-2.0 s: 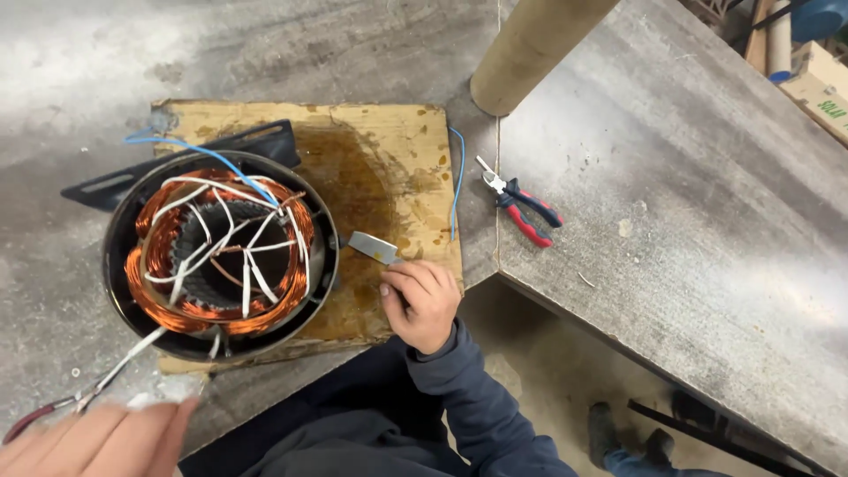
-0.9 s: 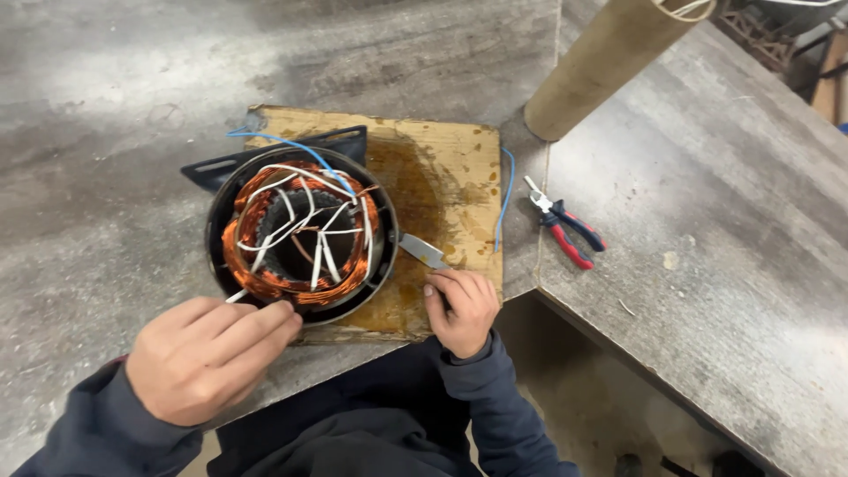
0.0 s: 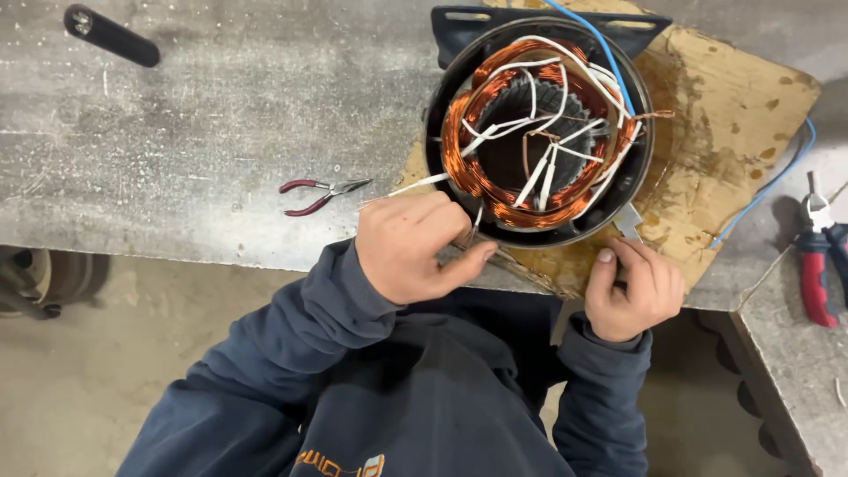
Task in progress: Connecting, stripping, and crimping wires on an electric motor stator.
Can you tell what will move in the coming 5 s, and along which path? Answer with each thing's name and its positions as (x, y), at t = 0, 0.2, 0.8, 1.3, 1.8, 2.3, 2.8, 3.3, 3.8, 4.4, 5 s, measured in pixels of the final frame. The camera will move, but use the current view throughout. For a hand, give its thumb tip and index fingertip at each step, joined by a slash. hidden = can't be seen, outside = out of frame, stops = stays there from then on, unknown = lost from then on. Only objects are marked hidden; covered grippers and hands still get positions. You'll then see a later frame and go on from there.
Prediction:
left hand: (489, 245)/(449, 239) (491, 219)/(446, 232) (360, 230)/(325, 254) (463, 215)/(430, 213) (344, 180)/(311, 200) (390, 220)/(375, 213) (398, 165)/(360, 164) (237, 140)/(250, 159) (393, 181)/(390, 162) (367, 182)/(369, 156) (411, 199)/(412, 176)

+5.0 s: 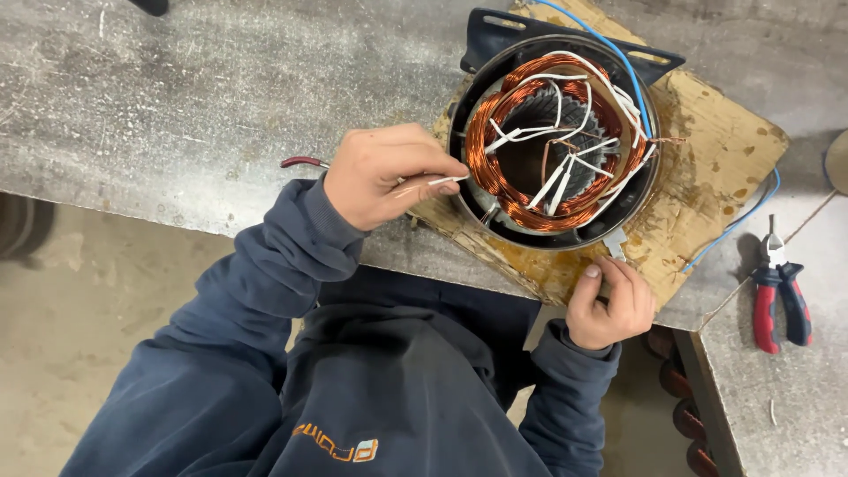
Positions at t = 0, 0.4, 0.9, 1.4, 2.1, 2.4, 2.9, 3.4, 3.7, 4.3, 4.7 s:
electric motor stator with copper windings: (554, 140) (554, 140) (554, 140) (554, 140) (554, 140) (554, 140) (554, 140) (543, 146) (544, 153) (540, 160) (532, 161)
left hand: (455, 189)/(460, 168) (468, 184)/(470, 169) (485, 176)/(481, 156) (459, 177)/(498, 161) (461, 171)/(499, 162) (460, 173)/(498, 162) (427, 175)/(420, 134) (442, 64)/(466, 61) (443, 67)/(468, 80) (447, 99)/(469, 93) (439, 108)/(460, 101)
right hand: (595, 268)/(602, 259) (597, 269)/(602, 261) (597, 269)/(602, 261) (597, 267)/(603, 258) (595, 265)/(601, 257) (595, 265)/(601, 256) (595, 265)/(601, 258) (589, 272)/(597, 264) (584, 281)/(602, 269) (575, 274)/(593, 263) (585, 272)/(597, 268)

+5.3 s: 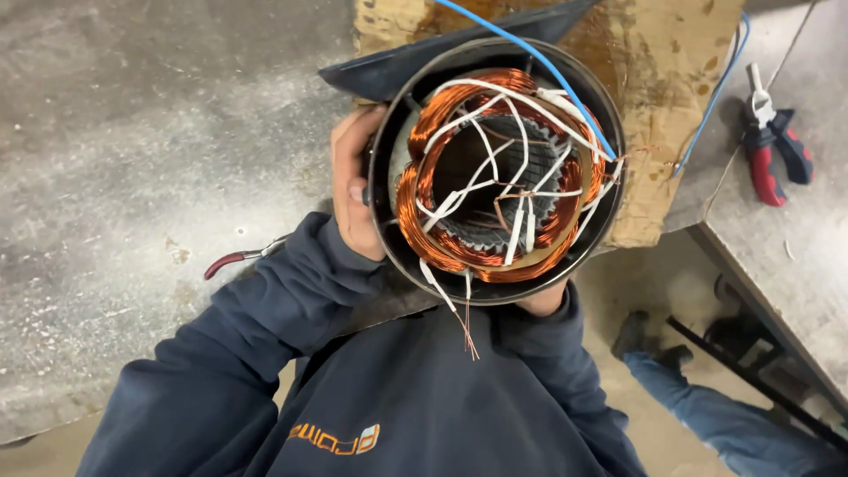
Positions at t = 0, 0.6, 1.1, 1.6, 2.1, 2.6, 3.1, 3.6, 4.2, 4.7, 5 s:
electric motor stator with copper windings: (497, 172) (512, 170) (496, 172) (473, 166) (522, 185) (503, 178) (504, 187) (500, 179) (491, 175) stops
left hand: (359, 182)/(380, 114) (390, 236)/(371, 138) (394, 255)/(357, 148) (359, 244)/(359, 167) (406, 260)/(371, 155) (405, 261)/(365, 157) (392, 262)/(367, 159) (387, 263)/(365, 160) (409, 287)/(430, 290) (452, 293)/(473, 286) (472, 293)/(486, 288)
right hand: (493, 268)/(526, 211) (560, 215)/(542, 171) (496, 233)/(507, 204) (490, 237)/(548, 191) (516, 246)/(548, 214) (569, 241)/(545, 208) (560, 258)/(549, 219) (539, 279)/(572, 244) (432, 327)/(471, 318) (474, 301)/(504, 294) (483, 301)/(504, 288)

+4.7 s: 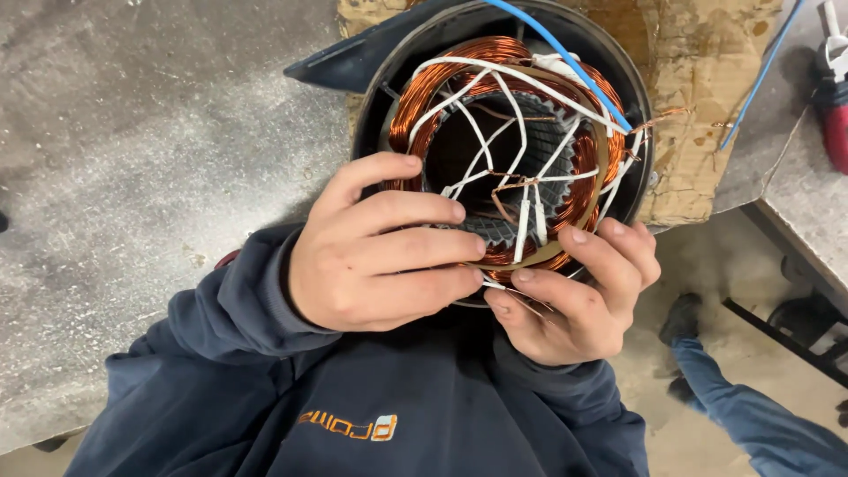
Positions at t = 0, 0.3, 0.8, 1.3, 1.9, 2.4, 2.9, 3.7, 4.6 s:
left hand: (454, 281)/(475, 274) (475, 282)/(489, 276) (468, 278)/(470, 275) (472, 274)/(471, 279) (480, 273)/(479, 274) (478, 269)/(486, 269) (481, 267)/(492, 258) (482, 267)/(508, 255) (490, 270)/(521, 257)
right hand: (488, 286)/(524, 276) (498, 285)/(524, 269) (511, 295)/(552, 294) (512, 289)/(549, 279) (533, 315)/(550, 272) (528, 335)/(558, 290) (553, 326)/(554, 281) (512, 297)/(548, 275) (508, 289)/(542, 280)

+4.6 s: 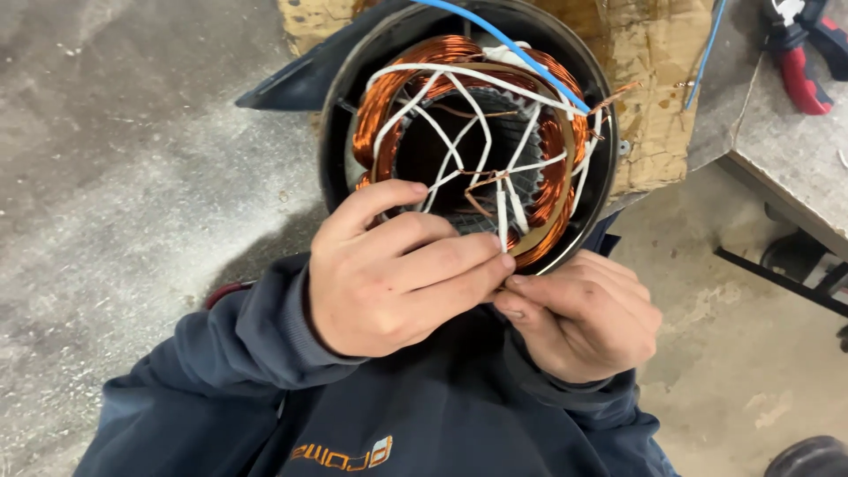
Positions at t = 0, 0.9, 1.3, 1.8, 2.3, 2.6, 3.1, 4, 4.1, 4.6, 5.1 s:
short loose blue wire: (708, 50) (708, 50) (708, 50) (708, 50) (696, 49) (724, 52) (480, 255) (581, 296) (579, 289) (571, 283) (579, 291)
left hand: (471, 275)/(500, 257) (478, 282)/(493, 271) (478, 279)/(494, 270) (477, 276)/(490, 263) (459, 266)/(462, 270) (444, 307)/(448, 308) (581, 339)/(601, 336) (557, 292)/(558, 298) (555, 288)/(555, 294) (564, 287)/(561, 278) (558, 287)/(548, 288)
right hand: (492, 290)/(526, 276) (526, 278)/(541, 267) (546, 290)/(563, 270) (517, 284)/(540, 268) (654, 111)/(687, 102) (703, 144)/(712, 144) (572, 319)/(575, 311) (566, 287)/(582, 278) (571, 289)/(581, 277) (578, 285)/(551, 307) (567, 286)/(583, 278)

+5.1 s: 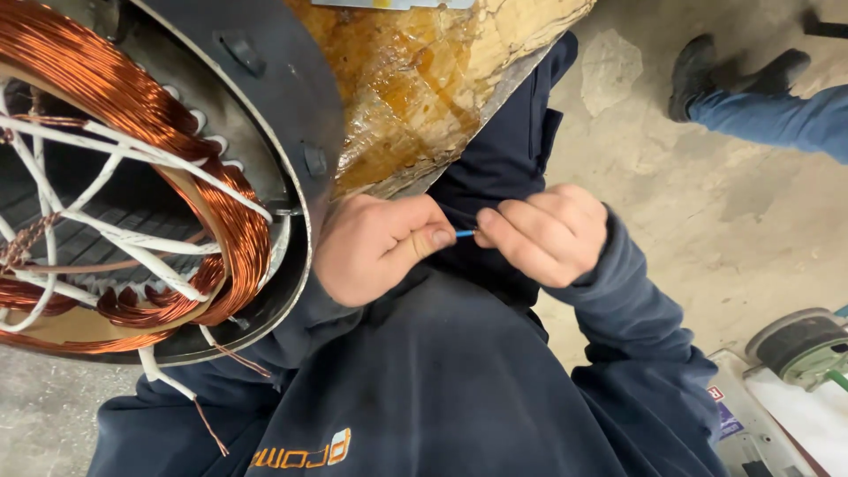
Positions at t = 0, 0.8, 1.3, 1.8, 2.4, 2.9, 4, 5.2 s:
short loose blue wire: (465, 235) (475, 213) (471, 208) (458, 208) hidden hidden hidden hidden
left hand: (450, 228)/(446, 229) (469, 228)/(463, 217) (467, 221)/(455, 216) (463, 223)/(453, 215) (460, 227)/(467, 213) (456, 239)/(451, 230) (501, 329)/(483, 312) (412, 314)/(422, 294)
right hand: (476, 217)/(487, 207) (492, 207)/(491, 220) (480, 218)/(484, 203) (560, 174)/(558, 177) (491, 213)/(493, 229) (523, 235)/(521, 243) (513, 211)/(505, 195) (525, 160)/(519, 122)

